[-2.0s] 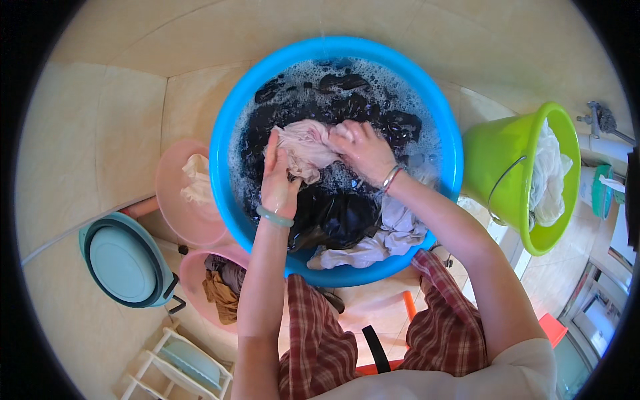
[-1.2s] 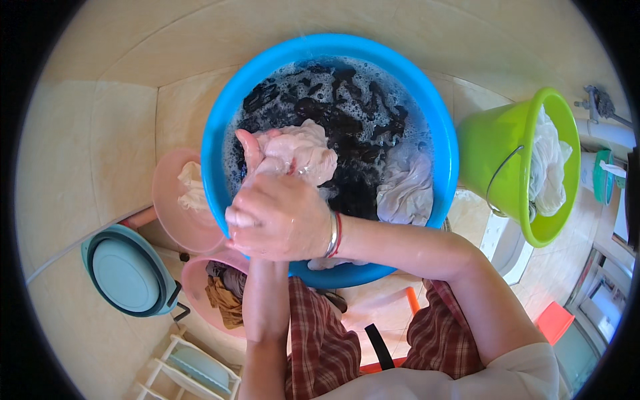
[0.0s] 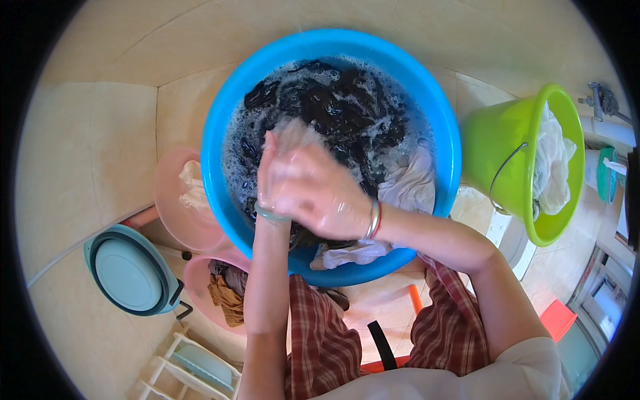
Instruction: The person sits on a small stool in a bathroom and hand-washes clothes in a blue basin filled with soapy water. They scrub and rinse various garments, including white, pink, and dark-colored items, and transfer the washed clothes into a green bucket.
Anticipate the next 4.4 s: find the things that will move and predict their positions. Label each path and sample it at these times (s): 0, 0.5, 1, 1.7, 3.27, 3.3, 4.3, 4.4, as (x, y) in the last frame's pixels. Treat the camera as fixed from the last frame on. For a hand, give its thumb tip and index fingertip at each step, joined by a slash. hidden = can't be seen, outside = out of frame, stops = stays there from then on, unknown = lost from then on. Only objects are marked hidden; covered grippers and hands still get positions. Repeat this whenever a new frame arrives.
pale pink garment: (296, 140) (298, 149) (298, 145) (323, 152) (305, 137) (306, 139) (323, 179) (321, 175)
left hand: (263, 139)/(291, 126) (267, 142)/(281, 130) (264, 154)/(270, 149) (299, 151)/(290, 134) (266, 156)/(265, 148) (266, 154)/(274, 144) (265, 161)/(305, 138) (279, 160)/(287, 143)
right hand: (283, 204)/(278, 194) (248, 224)/(249, 218) (340, 126)/(348, 122) (346, 145)/(351, 142) (321, 148)/(319, 116) (318, 157)/(311, 125) (348, 137)/(340, 133) (353, 124)/(340, 133)

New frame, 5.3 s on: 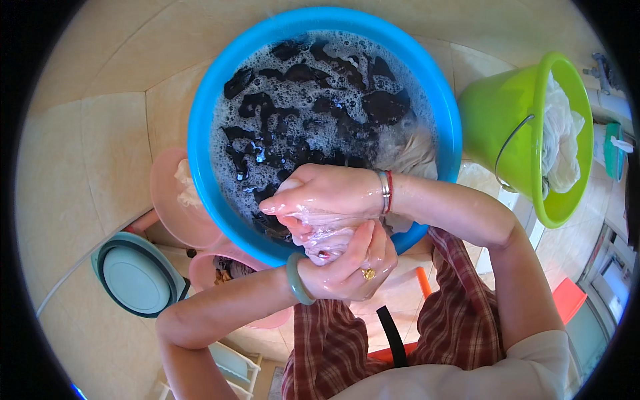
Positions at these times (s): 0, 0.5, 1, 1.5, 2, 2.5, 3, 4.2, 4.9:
pale pink garment: (325, 233) (327, 213) (327, 153) (562, 141) stops
dark charcoal garment: hidden hidden hidden hidden hidden (307, 87) (287, 121) (305, 113) (288, 141)
left hand: (373, 250)/(371, 236) (351, 225)/(354, 216) (266, 138)/(301, 122) (559, 161)/(512, 94) (550, 179)/(567, 141) (277, 129)/(274, 113) (260, 122)/(292, 107) (253, 137)/(236, 124) (252, 136)/(285, 120)
right hand: (265, 208)/(293, 230) (274, 179)/(300, 199) (372, 118)/(346, 115) (590, 139)/(584, 116) (567, 161)/(573, 141) (304, 104)/(285, 70) (281, 131)/(284, 105) (342, 110)/(344, 93) (258, 235)/(257, 222)

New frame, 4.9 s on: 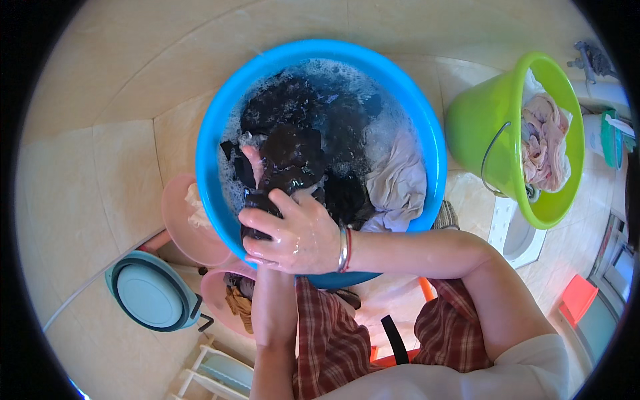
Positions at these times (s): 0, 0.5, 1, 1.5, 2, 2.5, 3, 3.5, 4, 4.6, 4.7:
dark charcoal garment: (285, 170) (304, 169) (306, 148) (279, 173) (279, 181) (305, 150) (281, 183) (274, 179) (304, 138) (290, 175) (286, 190)
left hand: (254, 166)/(282, 150) (264, 158)/(275, 144) (277, 148)/(293, 140) (255, 155)/(270, 135) (257, 156)/(268, 145) (266, 157)/(275, 150) (259, 145)/(293, 140) (256, 163)/(264, 145) (262, 155)/(272, 146) (244, 173)/(279, 161) (248, 188)/(278, 171)
right hand: (263, 254)/(261, 243) (309, 133)/(316, 135) (322, 133)/(332, 121) (265, 264)/(258, 252) (274, 176)/(280, 173) (324, 136)/(333, 115) (279, 261)/(277, 252) (262, 203)/(271, 196) (322, 122)/(338, 102) (278, 247)/(286, 223) (284, 270)/(288, 244)

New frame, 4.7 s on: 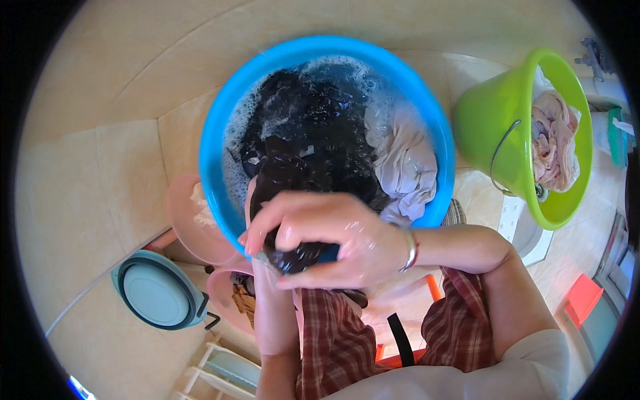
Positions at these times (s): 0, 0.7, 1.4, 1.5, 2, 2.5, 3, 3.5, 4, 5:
dark charcoal garment: (290, 190) (321, 182) (315, 192) (321, 198) (340, 213) (338, 235) (335, 193) (348, 188) (564, 139) (556, 102)
left hand: (251, 188)/(283, 170) (270, 172)/(309, 146) (331, 189)/(293, 171) (340, 197)/(313, 189) (373, 264)/(383, 256) (381, 255)/(374, 247) (360, 244)/(366, 237) (298, 176)/(310, 163) (561, 124)/(520, 86) (271, 173)/(248, 158)
right hand: (288, 274)/(292, 248) (325, 137)/(319, 142) (324, 138)/(300, 146) (315, 142)/(292, 149) (284, 195)/(266, 207) (282, 212)/(283, 228) (304, 164)/(298, 186) (377, 151)/(389, 125) (607, 127)/(602, 102) (312, 151)/(290, 130)

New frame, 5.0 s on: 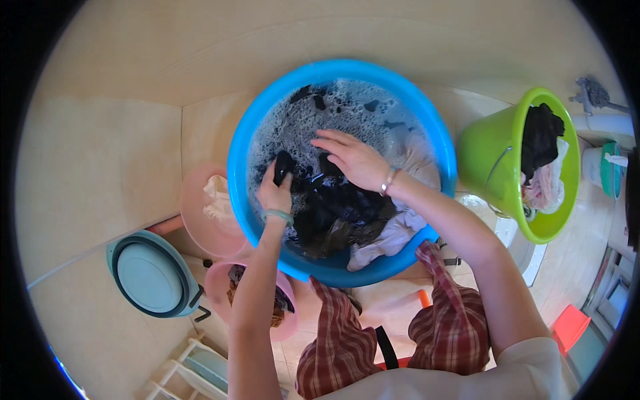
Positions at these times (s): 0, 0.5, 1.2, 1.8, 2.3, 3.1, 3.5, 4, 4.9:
smooth navy-black garment: (284, 166) (263, 136) (316, 147) (319, 167) (319, 148) (322, 157) (319, 143) (313, 150) (352, 173)
left hand: (289, 175)/(270, 158) (240, 152)/(235, 119) (296, 145)/(301, 134) (306, 157)/(314, 142) (303, 151)/(292, 137) (294, 143)/(309, 133) (292, 145)/(289, 134) (285, 164)/(297, 153) (319, 172)/(303, 149)
right hand: (332, 159)/(317, 138) (320, 123)/(306, 112) (343, 141)/(330, 131) (276, 220)/(290, 214) (346, 137)/(346, 129) (274, 219)/(283, 213) (341, 125)/(345, 121) (317, 177)/(316, 171) (347, 150)/(348, 126)

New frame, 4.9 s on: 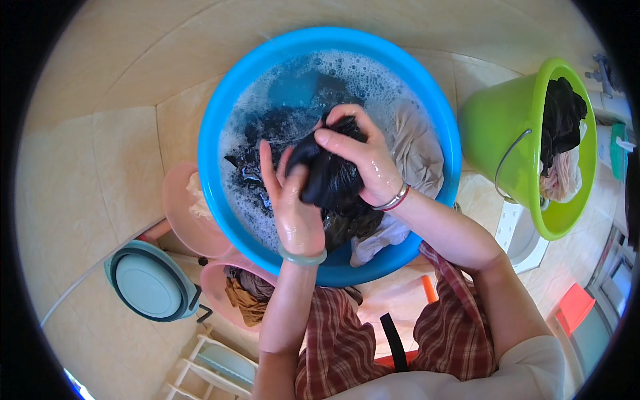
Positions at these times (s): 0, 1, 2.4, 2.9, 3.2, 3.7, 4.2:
smooth navy-black garment: (330, 168) (332, 199) (502, 163) (583, 141) (559, 112) (576, 128) (576, 128)
crumpled black garment: (268, 160) (268, 160) (268, 160) (268, 160) (268, 160) (268, 160) (330, 144)
left hand: (290, 170)/(271, 142) (347, 212)/(368, 213) (484, 138)/(472, 112) (592, 176)/(589, 114) (550, 154)/(567, 129) (310, 148)/(297, 126) (316, 182)/(291, 158)
right hand: (319, 141)/(321, 109) (310, 145)/(313, 170) (559, 130)/(520, 106) (601, 133)/(594, 131) (560, 122)/(571, 111) (367, 166)/(353, 123) (353, 137)/(354, 123)

